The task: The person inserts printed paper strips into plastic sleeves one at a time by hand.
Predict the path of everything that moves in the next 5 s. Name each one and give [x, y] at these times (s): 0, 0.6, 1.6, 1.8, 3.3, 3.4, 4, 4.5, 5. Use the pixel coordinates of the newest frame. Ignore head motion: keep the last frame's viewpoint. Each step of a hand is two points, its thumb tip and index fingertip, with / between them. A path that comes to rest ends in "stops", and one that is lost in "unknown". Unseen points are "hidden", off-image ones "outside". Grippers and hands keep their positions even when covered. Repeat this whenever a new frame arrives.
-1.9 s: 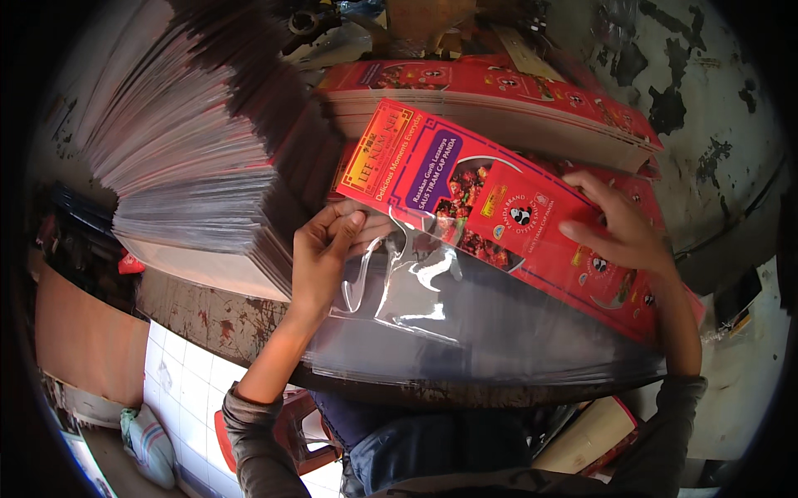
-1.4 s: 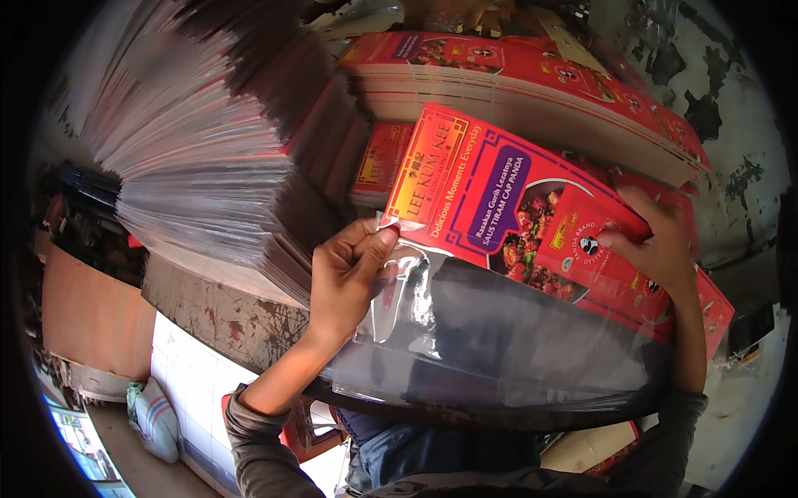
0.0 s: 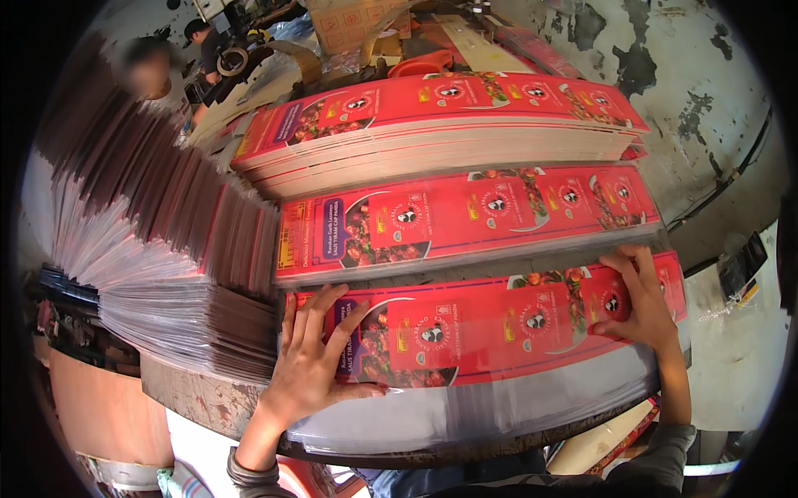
red printed paper strip: [493, 327] [494, 358] [479, 348] [482, 350] [493, 243] [488, 235] [478, 223] [461, 226] [461, 226]
clear plastic sleeve: [493, 352] [494, 366] [479, 352] [482, 352] [493, 243] [488, 235] [478, 223] [461, 226] [461, 226]
left hand: [383, 396]/[362, 306] [368, 375]/[353, 323] [360, 353]/[348, 305] [358, 352]/[350, 305] [378, 257]/[346, 196] [399, 298]/[391, 238] [365, 276]/[380, 231] [373, 275]/[381, 228] unknown
right hand: [589, 334]/[606, 260] [592, 341]/[611, 287] [564, 327]/[582, 274] [564, 328]/[586, 277] [521, 184]/[531, 163] [494, 245]/[500, 209] [483, 256]/[469, 198] [512, 181]/[507, 127] [515, 118]/[513, 94]

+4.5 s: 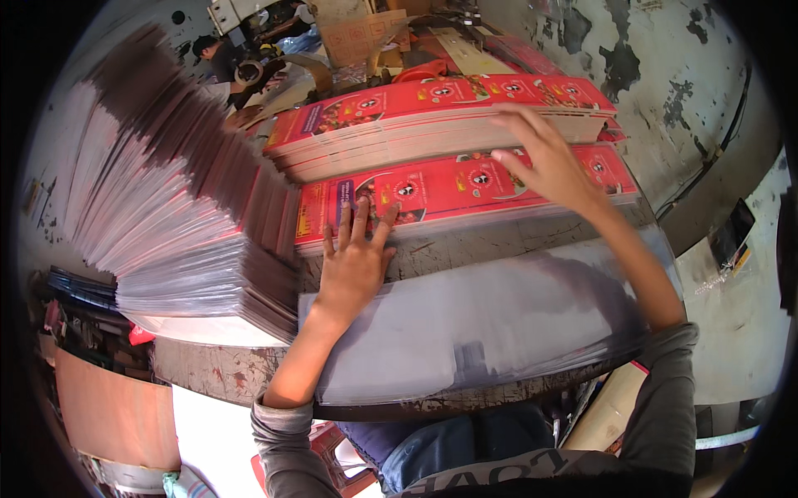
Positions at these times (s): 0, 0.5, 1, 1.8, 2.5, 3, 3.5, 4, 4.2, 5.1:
red printed paper strip: [430, 95] [427, 95] [438, 101] [437, 98] [439, 104] [436, 119] [494, 93] [630, 61] [509, 45] [380, 67]
right hand: [498, 159]/[490, 115] [499, 111]/[497, 91] [494, 123]/[494, 86] [476, 127]/[480, 71] [468, 135]/[481, 71] [479, 148]/[479, 73] [563, 80]/[568, 61] [658, 18]/[641, 17] outside outside/[389, 16]

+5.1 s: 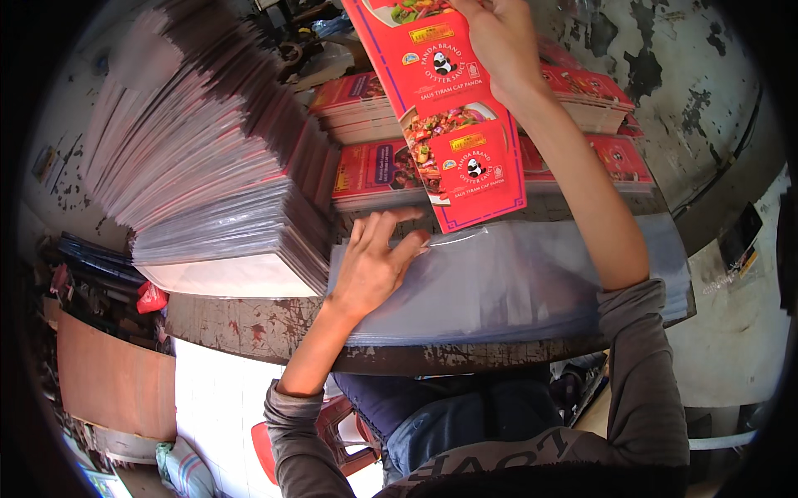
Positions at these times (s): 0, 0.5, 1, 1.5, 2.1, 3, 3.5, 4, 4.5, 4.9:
red printed paper strip: [430, 44] [445, 69] [511, 158] [529, 181] [524, 195] [513, 189] [522, 202] [527, 226] [516, 239] [512, 249]
clear plastic sleeve: [505, 276] [503, 281] [506, 273] [512, 259] [506, 261] [495, 262] [508, 271] [532, 269] [517, 278] [514, 290]
left hand: [416, 247]/[420, 238] [413, 247]/[412, 237] [410, 243]/[402, 236] [375, 233]/[362, 227] [360, 214]/[358, 208] [361, 214]/[371, 212] [358, 218]/[368, 215] [424, 267]/[405, 190] [436, 297]/[426, 225] [436, 305]/[423, 222]
right hand: outside/[443, 1] [473, 33]/[471, 34] [604, 161]/[608, 156] [599, 178]/[608, 172] [601, 189]/[610, 182] [506, 184]/[495, 136] [508, 200]/[490, 155] [551, 233]/[536, 174] [581, 272]/[587, 197] [583, 274]/[593, 199]

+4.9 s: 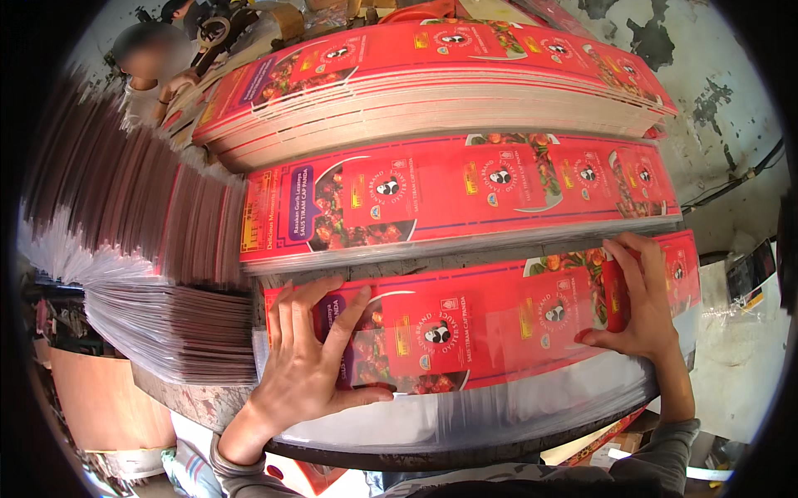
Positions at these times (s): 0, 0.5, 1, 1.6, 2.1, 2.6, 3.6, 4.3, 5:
red printed paper strip: [493, 324] [499, 356] [493, 327] [489, 312] [493, 330] [493, 325] [499, 318] [469, 181] [461, 176]
clear plastic sleeve: [493, 352] [498, 368] [493, 337] [489, 320] [493, 333] [493, 325] [499, 315] [469, 181] [461, 176]
left hand: [391, 395]/[366, 293] [376, 366]/[362, 313] [378, 380]/[352, 304] [360, 340]/[339, 288] [352, 333]/[331, 299] [337, 321]/[311, 296] [302, 303]/[279, 295] [355, 325]/[332, 263] [344, 308]/[320, 251]
right hand: [580, 336]/[612, 246] [582, 318]/[615, 280] [607, 293]/[626, 262] [579, 320]/[606, 249] [579, 307]/[611, 263] [601, 276]/[621, 268] [632, 248]/[641, 245] [552, 146]/[562, 127] [498, 223]/[494, 160]

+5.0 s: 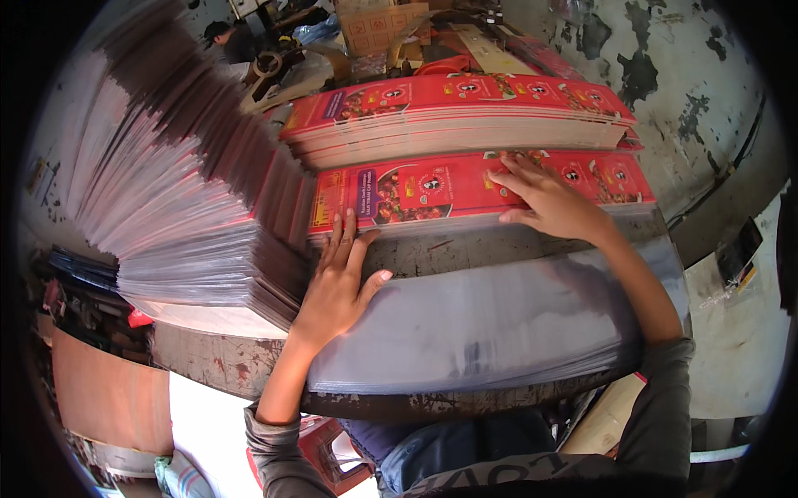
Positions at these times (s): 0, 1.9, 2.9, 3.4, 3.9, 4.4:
red printed paper strip: [453, 91] [470, 148] [461, 112] [448, 100] [438, 95] [441, 94]
bunch of red printed paper strips: hidden [515, 148] [474, 129] [453, 108] [439, 101] [439, 101]
left hand: [388, 273]/[371, 232] [386, 268]/[376, 219] [427, 127]/[435, 104] [428, 135]/[411, 93] [457, 195]/[437, 132] [428, 315]/[419, 263]
right hand: [502, 215]/[497, 171] [486, 140]/[505, 94] [448, 82]/[474, 79] [449, 90]/[474, 72] [451, 89]/[479, 74] [454, 88]/[484, 79]

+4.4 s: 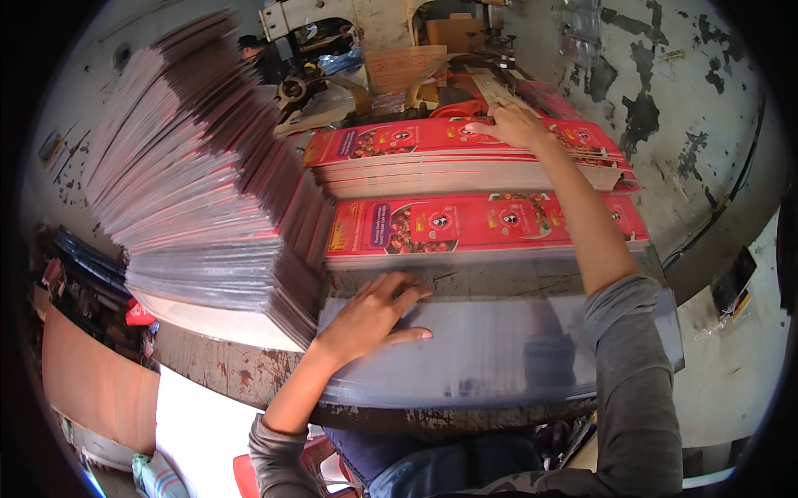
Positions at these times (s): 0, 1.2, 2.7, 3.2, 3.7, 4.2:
red printed paper strip: [455, 134] [570, 75] [513, 250] [514, 241] [508, 252] [511, 251]
clear plastic sleeve: [493, 349] [511, 348] [489, 320] [480, 321] stops
left hand: [430, 338]/[425, 289] [420, 322]/[442, 313] [368, 278]/[349, 259] [356, 266]/[365, 270] stops
right hand: [468, 129]/[495, 121] outside/[582, 1] [584, 251]/[609, 232] [588, 238]/[608, 233] [588, 245]/[606, 239] [591, 245]/[608, 237]

